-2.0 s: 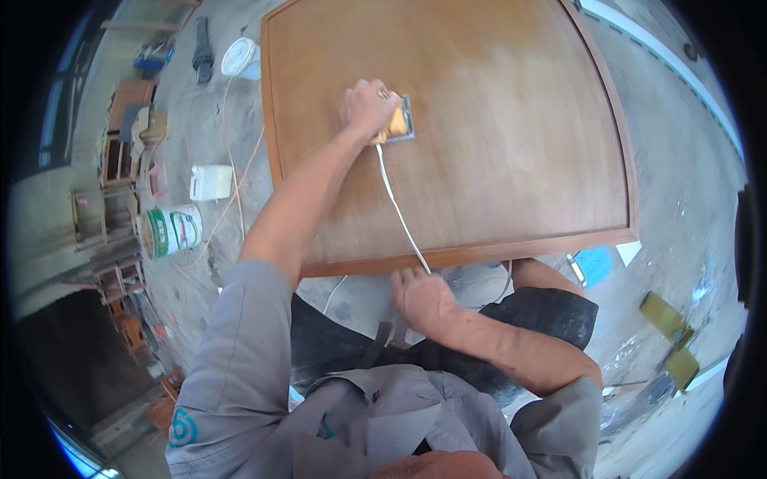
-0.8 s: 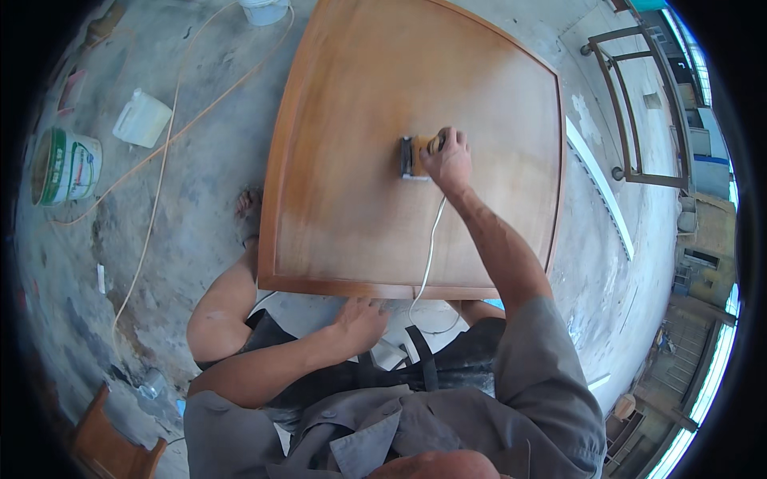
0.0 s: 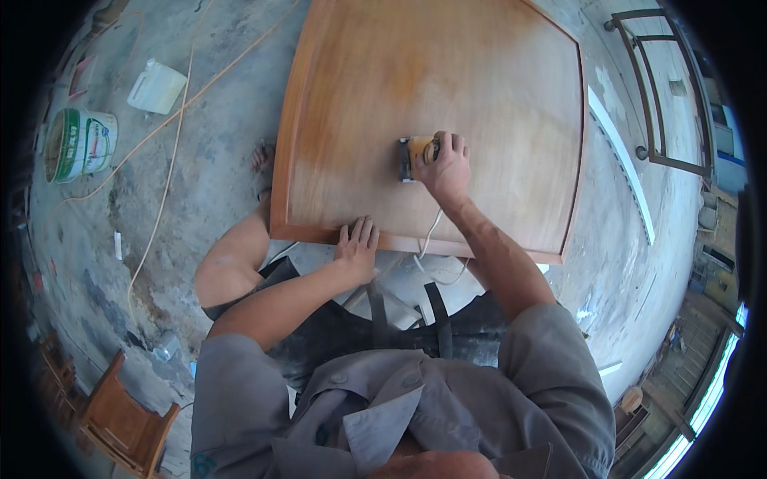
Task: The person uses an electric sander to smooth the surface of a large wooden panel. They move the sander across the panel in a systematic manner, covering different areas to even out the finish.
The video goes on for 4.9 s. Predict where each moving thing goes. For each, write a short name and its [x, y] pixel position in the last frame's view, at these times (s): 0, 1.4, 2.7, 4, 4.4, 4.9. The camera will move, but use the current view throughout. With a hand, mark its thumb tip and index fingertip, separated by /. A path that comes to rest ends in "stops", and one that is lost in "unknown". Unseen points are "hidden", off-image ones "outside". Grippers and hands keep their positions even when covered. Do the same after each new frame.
yellow electric palm sander with white cord: [419, 157] [431, 137] [462, 106] [476, 111] [477, 85] [450, 150]
left hand: [377, 271]/[374, 228] [386, 340]/[387, 332] [391, 338]/[394, 316] [394, 333]/[399, 309] [386, 294]/[389, 271] [359, 145]/[354, 118]
right hand: [423, 158]/[436, 137] [433, 134]/[447, 115] [464, 97]/[479, 83] [477, 105]/[494, 91] [478, 77]/[494, 66] [452, 153]/[465, 136]

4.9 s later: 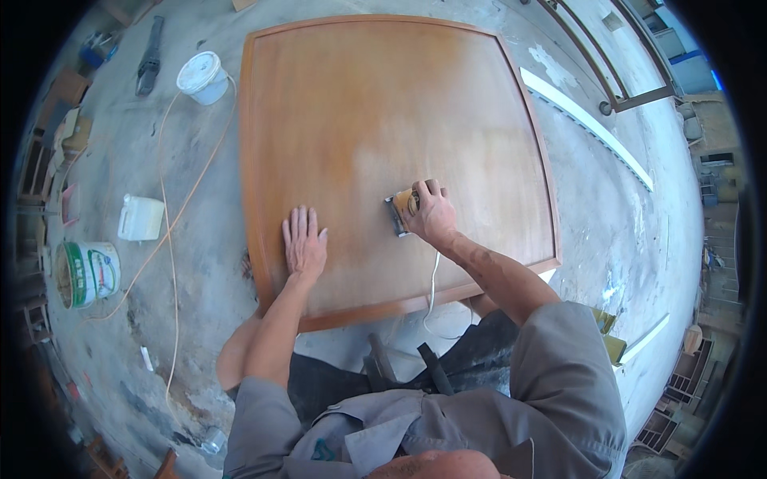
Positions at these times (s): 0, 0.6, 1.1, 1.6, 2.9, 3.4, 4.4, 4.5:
yellow electric palm sander with white cord: [405, 208] [411, 146] [418, 200] [418, 194] [427, 183] [424, 212] [397, 170] [397, 165]
right hand: [408, 210]/[415, 189] [412, 141]/[421, 121] [422, 200]/[429, 177] [420, 193]/[428, 173] [431, 180]/[438, 162] [426, 211]/[435, 193] [399, 163]/[405, 144] [398, 158]/[405, 138]

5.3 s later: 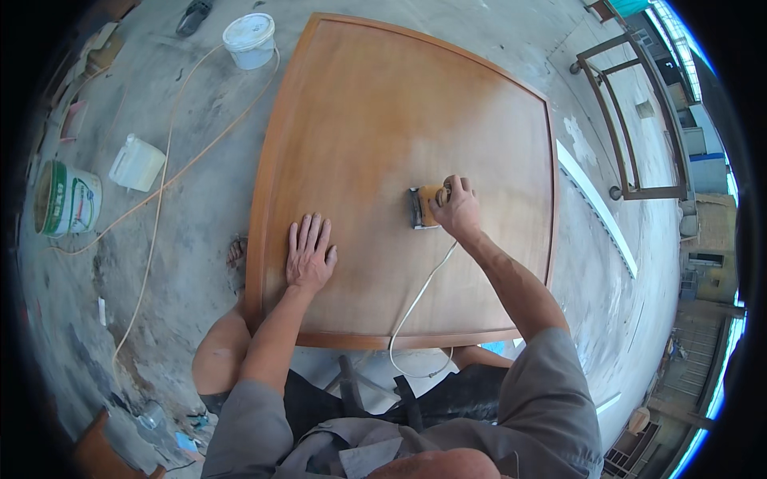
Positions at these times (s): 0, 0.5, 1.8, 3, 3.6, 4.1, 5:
yellow electric palm sander with white cord: [429, 205] [423, 155] [395, 167] [392, 156] [409, 157] [400, 182] [380, 225]
right hand: [433, 198]/[446, 181] [424, 147]/[439, 131] [396, 159]/[410, 141] [392, 148]/[407, 131] [409, 150]/[421, 132] [405, 174]/[415, 155] [383, 224]/[392, 204]

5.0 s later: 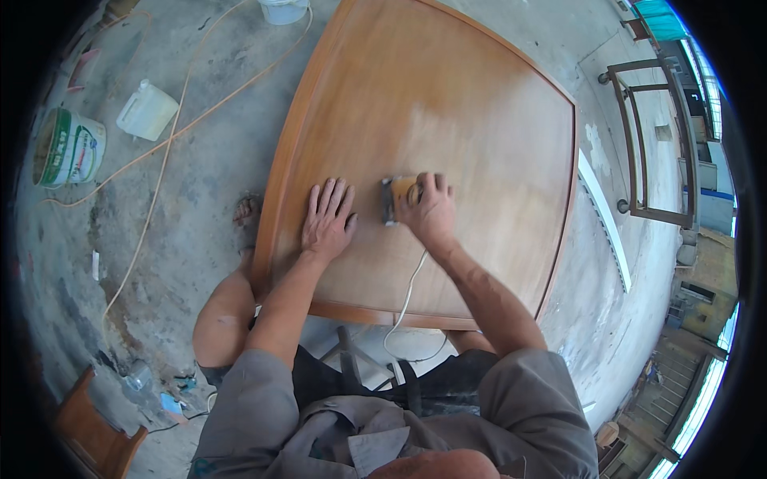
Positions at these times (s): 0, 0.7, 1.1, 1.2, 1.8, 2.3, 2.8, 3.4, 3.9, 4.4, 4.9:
yellow electric palm sander with white cord: [403, 199] [395, 194] [382, 253] [381, 252] [386, 197] [387, 226] [379, 221] [392, 182] [370, 212] [390, 187] [402, 151]
right hand: [406, 198]/[418, 180] [398, 190]/[415, 172] [384, 252]/[398, 237] [382, 251]/[397, 235] [391, 193]/[409, 177] [390, 224]/[406, 208] [382, 218]/[399, 201] [394, 176]/[416, 160] [374, 209]/[389, 190] [391, 181]/[409, 163] [408, 143]/[426, 126]

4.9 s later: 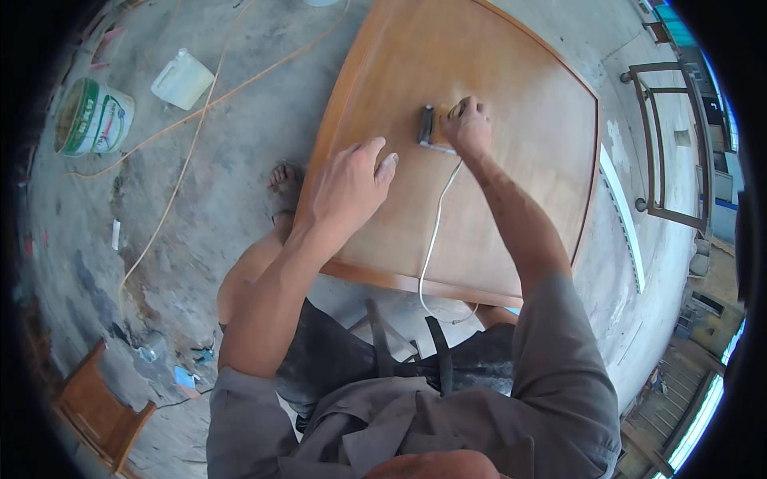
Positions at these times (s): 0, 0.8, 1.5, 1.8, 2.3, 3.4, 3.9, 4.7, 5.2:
yellow electric palm sander with white cord: [440, 127] [452, 133] [465, 157] [449, 181] [429, 177] [364, 160] [367, 118] [356, 159] [375, 85]
left hand: [392, 161]/[377, 145] [397, 162]/[382, 144] [398, 174]/[387, 154] [394, 166]/[382, 149] [428, 190]/[424, 156] [362, 149]/[357, 136] [373, 105]/[362, 92] [355, 149]/[347, 137] [385, 68]/[372, 56]
right hand: [445, 119]/[463, 105] [454, 128]/[472, 114] [468, 151]/[485, 139] [452, 178]/[468, 165] [409, 193]/[438, 163] [518, 230]/[534, 220] stops

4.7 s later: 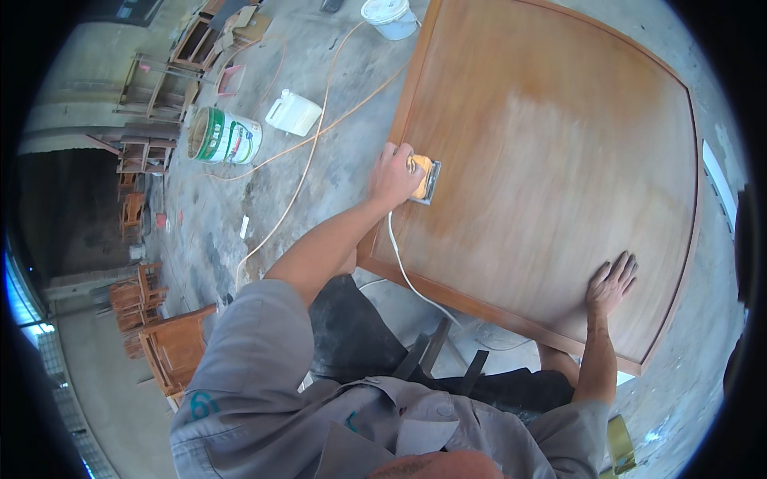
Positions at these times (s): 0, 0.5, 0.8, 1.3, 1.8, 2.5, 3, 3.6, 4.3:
yellow electric palm sander with white cord: [419, 177] [438, 107] [439, 95] [423, 166] [408, 218] [439, 100] [430, 138] [413, 209] [442, 97]
left hand: [418, 168]/[410, 157] [442, 89]/[430, 81] [444, 79]/[431, 71] [424, 157]/[413, 145] [404, 213]/[396, 202] [444, 85]/[431, 75] [431, 126]/[419, 114] [409, 202]/[403, 191] [446, 82]/[434, 71]

